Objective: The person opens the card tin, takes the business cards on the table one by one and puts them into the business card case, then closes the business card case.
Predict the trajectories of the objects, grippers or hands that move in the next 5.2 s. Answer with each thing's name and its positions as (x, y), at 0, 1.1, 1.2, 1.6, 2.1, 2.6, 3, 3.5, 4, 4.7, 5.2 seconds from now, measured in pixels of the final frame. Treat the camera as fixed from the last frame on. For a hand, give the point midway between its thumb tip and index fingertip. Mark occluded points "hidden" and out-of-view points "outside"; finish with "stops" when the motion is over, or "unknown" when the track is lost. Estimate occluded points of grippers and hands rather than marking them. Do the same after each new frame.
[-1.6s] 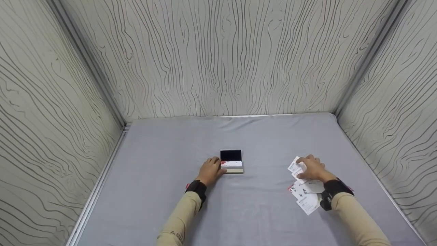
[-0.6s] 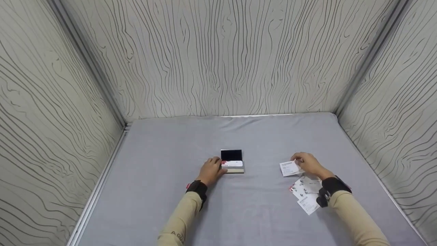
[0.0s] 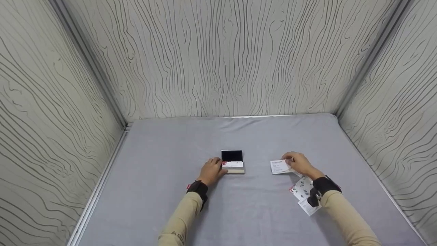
white business card with text: (281, 167) (257, 162) (254, 161) (245, 160) (235, 159) (233, 162) stops
right hand: (289, 166) (267, 163) (266, 163) (256, 163) (247, 163) (244, 164) (242, 163) (240, 167) stops

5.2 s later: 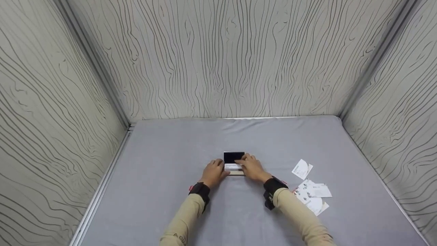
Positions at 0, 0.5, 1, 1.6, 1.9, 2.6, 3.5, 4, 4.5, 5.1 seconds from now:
white business card with leaf pattern: (318, 190) (318, 190) (318, 190) (318, 190) (318, 190) (319, 191) (317, 190) (313, 185) (305, 179) (289, 172)
right hand: (244, 170) (249, 170) (261, 172) (280, 178) (290, 182) (315, 192) (314, 192) (311, 184) (303, 178) (288, 171)

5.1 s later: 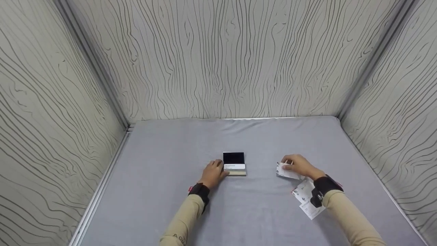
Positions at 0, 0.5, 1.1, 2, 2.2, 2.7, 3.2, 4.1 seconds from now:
white business card with leaf pattern: (289, 172) (275, 168) (258, 164) (235, 161) (234, 162) (234, 164) stops
right hand: (287, 171) (274, 169) (258, 165) (242, 163) (241, 163) (241, 164) (242, 164) (239, 176)

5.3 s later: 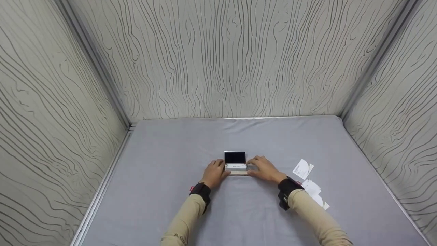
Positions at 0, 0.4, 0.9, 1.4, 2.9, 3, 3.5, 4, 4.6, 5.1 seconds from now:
white business card with curved design: (303, 169) (303, 169) (303, 169) (303, 169) (302, 171) (302, 171) (302, 169) (301, 168) (291, 164) (263, 163)
right hand: (253, 174) (263, 174) (280, 177) (295, 174) (306, 173) (307, 171) (308, 162) (304, 162) (295, 160) (273, 160)

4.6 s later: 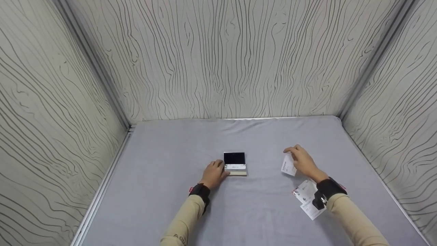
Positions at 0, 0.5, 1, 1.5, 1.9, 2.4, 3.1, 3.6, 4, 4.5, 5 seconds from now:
white business card with curved design: (290, 165) (261, 163) (245, 160) (236, 161) (234, 163) (234, 163) (235, 164) stops
right hand: (294, 160) (272, 161) (258, 161) (249, 162) (246, 164) (246, 165) (247, 168) stops

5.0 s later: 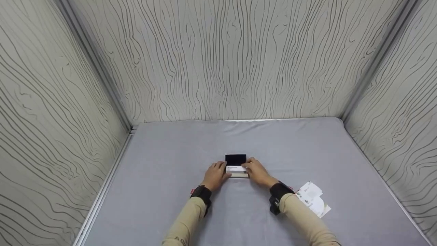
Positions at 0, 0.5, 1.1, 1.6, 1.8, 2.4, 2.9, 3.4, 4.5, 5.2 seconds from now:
white business card with beige corner: (318, 206) (318, 206) (318, 206) (318, 206) (318, 206) (317, 211) (315, 206) (314, 203) (286, 188) (269, 183)
right hand: (249, 172) (262, 173) (284, 180) (297, 188) (302, 192) (318, 209) (318, 207) (317, 200) (291, 187) (275, 181)

